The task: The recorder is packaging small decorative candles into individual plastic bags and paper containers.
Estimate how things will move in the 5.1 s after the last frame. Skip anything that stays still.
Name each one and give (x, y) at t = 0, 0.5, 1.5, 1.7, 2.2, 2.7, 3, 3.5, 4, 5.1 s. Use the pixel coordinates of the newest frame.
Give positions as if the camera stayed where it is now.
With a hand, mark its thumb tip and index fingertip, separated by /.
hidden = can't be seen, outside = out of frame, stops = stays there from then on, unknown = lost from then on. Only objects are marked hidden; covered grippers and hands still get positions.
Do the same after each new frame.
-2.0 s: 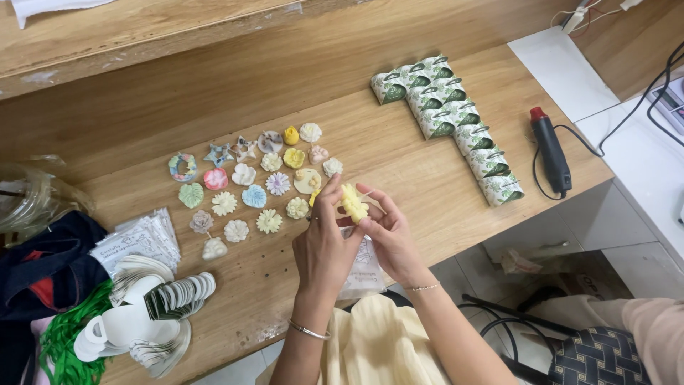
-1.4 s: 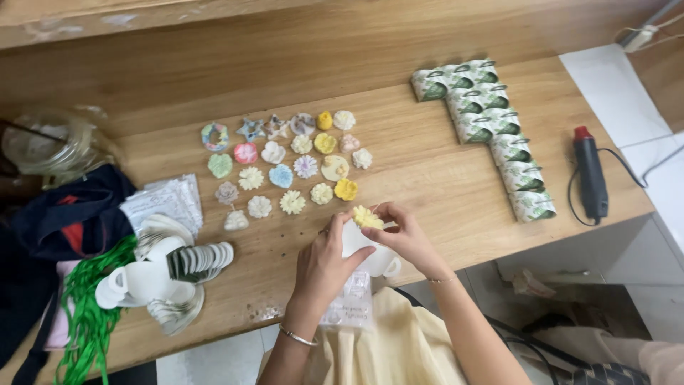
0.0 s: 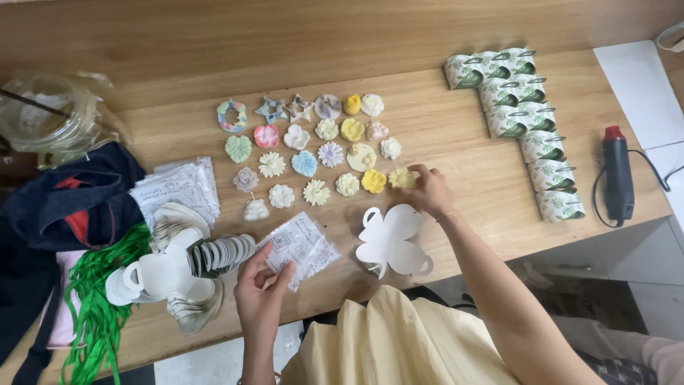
printed plastic bag: (299, 248) (336, 234) (397, 237) (392, 250) (397, 247) (387, 235) (400, 252) (401, 268) (408, 271) (135, 155)
left hand: (293, 267)/(273, 245) (337, 269)/(310, 233) (385, 231)/(343, 190) (389, 235)/(365, 198) (382, 218)/(377, 210) (379, 206)/(367, 194) (399, 229)/(387, 231) (363, 236)/(369, 234) (404, 280)/(399, 241) (128, 179)/(124, 160)
right hand: (399, 190)/(412, 168) (401, 182)/(417, 160) (413, 252)/(405, 252) (414, 262)/(403, 255) (413, 267)/(402, 246) (424, 246)/(425, 214) (422, 236)/(418, 221) (424, 234)/(419, 235) (430, 236)/(418, 243) (432, 230)/(418, 236)

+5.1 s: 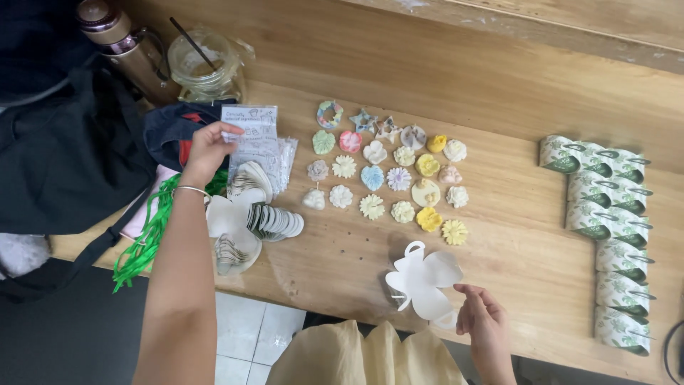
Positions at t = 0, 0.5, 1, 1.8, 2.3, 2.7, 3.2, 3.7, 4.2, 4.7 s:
printed plastic bag: (250, 130) (259, 158) (261, 161) hidden hidden hidden hidden hidden hidden hidden
unfolded white petal paper box: (424, 282) (424, 282) (424, 282) (435, 285) (423, 276) (404, 259) (230, 177) (205, 183) (231, 214) (243, 206)
left hand: (237, 146)/(241, 132) (239, 173)/(252, 164) (248, 172)/(247, 168) (429, 284)/(434, 270) (402, 278)/(417, 233) (372, 252)/(374, 249) (217, 197)/(207, 179) (185, 196)/(172, 198) (227, 229)/(214, 222) (240, 223)/(213, 223)
right hand: (471, 289)/(455, 290) (462, 288)/(448, 291) (460, 293)/(447, 293) (438, 304)/(438, 287) (438, 292)/(436, 281) (453, 285)/(447, 271) (463, 277)/(451, 272) (443, 275)/(433, 271) (441, 279)/(431, 274) (448, 288)/(437, 284)

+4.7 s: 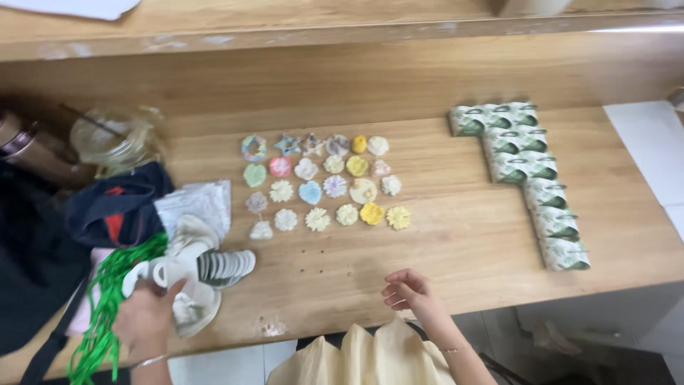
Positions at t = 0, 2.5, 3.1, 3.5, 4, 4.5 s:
unfolded white petal paper box: (180, 267) hidden hidden (179, 253) stops
green leaf-print paper box: (465, 120) (454, 130) (444, 202) (387, 256) (385, 266) (391, 261)
right hand: (397, 282)/(388, 281) (459, 134)/(458, 132) (452, 200)/(452, 195) (395, 259)/(392, 252) (390, 258)/(388, 258) (386, 268)/(388, 252)

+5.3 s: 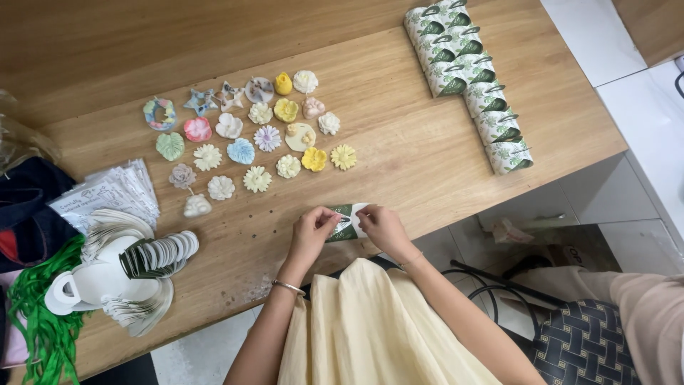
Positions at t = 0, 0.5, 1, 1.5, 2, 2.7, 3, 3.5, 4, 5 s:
printed plastic bag: hidden hidden hidden (344, 223) (346, 223) (348, 184) (348, 182) (349, 181) (338, 211) (323, 196)
pale yellow daisy candle: hidden hidden hidden (345, 223) (344, 222) (358, 181) (358, 197) (349, 199) (327, 214) (295, 197)
left hand: (339, 216)/(336, 221) (339, 218)/(337, 221) (345, 219)/(336, 215) (328, 239)/(319, 218) (309, 243)/(321, 209) (343, 207)/(340, 199) (336, 200)/(323, 170) (340, 198)/(330, 178) (333, 212)/(330, 194) (306, 197)/(288, 182)
right hand: (360, 215)/(360, 216) (354, 216)/(357, 218) (354, 214)/(360, 214) (358, 220)/(354, 212) (345, 236)/(351, 206) (348, 193)/(349, 177) (370, 180)/(360, 179) (367, 179)/(367, 170) (351, 215)/(343, 191) (356, 200)/(358, 198)

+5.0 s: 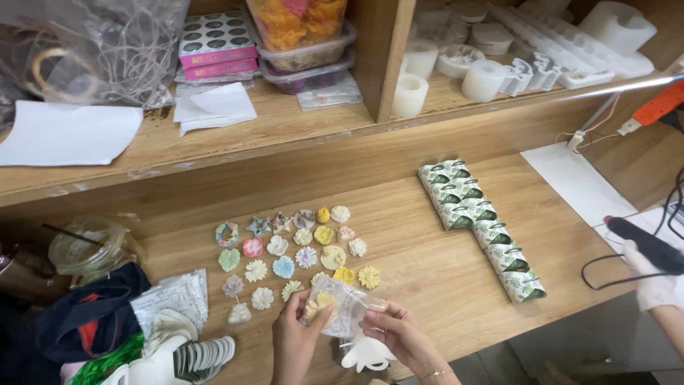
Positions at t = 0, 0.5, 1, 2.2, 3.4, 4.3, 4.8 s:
printed plastic bag: (344, 308) (341, 303) (354, 292) (321, 283) (382, 267) (386, 263) (363, 269)
pale yellow daisy candle: (321, 308) (328, 305) (340, 290) (413, 256) (394, 271) (387, 277) (370, 279)
left hand: (330, 308)/(316, 294) (330, 308)/(317, 296) (340, 295)/(328, 283) (310, 279)/(303, 270) (399, 288)/(379, 253) (395, 300)/(377, 254) (382, 292)/(357, 260)
right hand: (373, 313)/(375, 311) (386, 305)/(385, 305) (391, 305)/(382, 293) (427, 270)/(420, 257) (410, 273)/(404, 256) (398, 277)/(377, 268) (385, 285)/(359, 283)

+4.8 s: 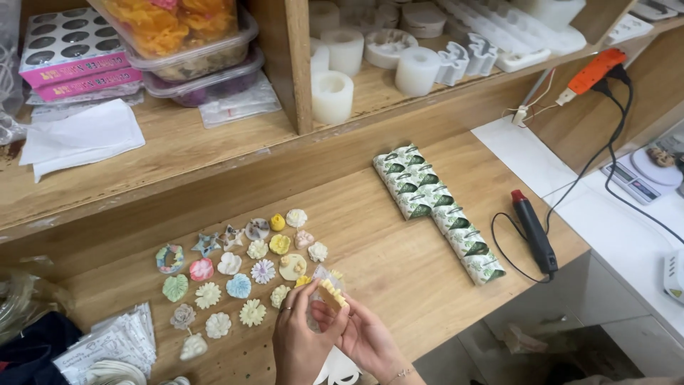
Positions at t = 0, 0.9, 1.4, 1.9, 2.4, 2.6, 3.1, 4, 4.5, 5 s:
printed plastic bag: (323, 287) (319, 330) (329, 349) (336, 338) (329, 328) (337, 329) (337, 335) (319, 357) (321, 341) (337, 335)
pale yellow daisy candle: (332, 293) (326, 297) (318, 309) (304, 316) (277, 340) (247, 357) (210, 363) (205, 367) stops
left hand: (345, 308)/(316, 276) (311, 298)/(311, 305) (332, 321)/(320, 319) (309, 320)/(315, 320) (280, 344)/(290, 339) (250, 356)/(259, 354) (218, 357)/(214, 366) (282, 348)/(267, 333) (326, 334)/(309, 322) (337, 324)/(324, 322)
right hand: (350, 295)/(323, 296) (345, 292)/(332, 293) (337, 308)/(330, 298) (339, 310)/(337, 304) (347, 320)/(345, 312) (353, 319)/(353, 310) (353, 326)/(353, 317) (334, 352)/(332, 332) (353, 323)/(347, 312) (374, 295)/(373, 278)

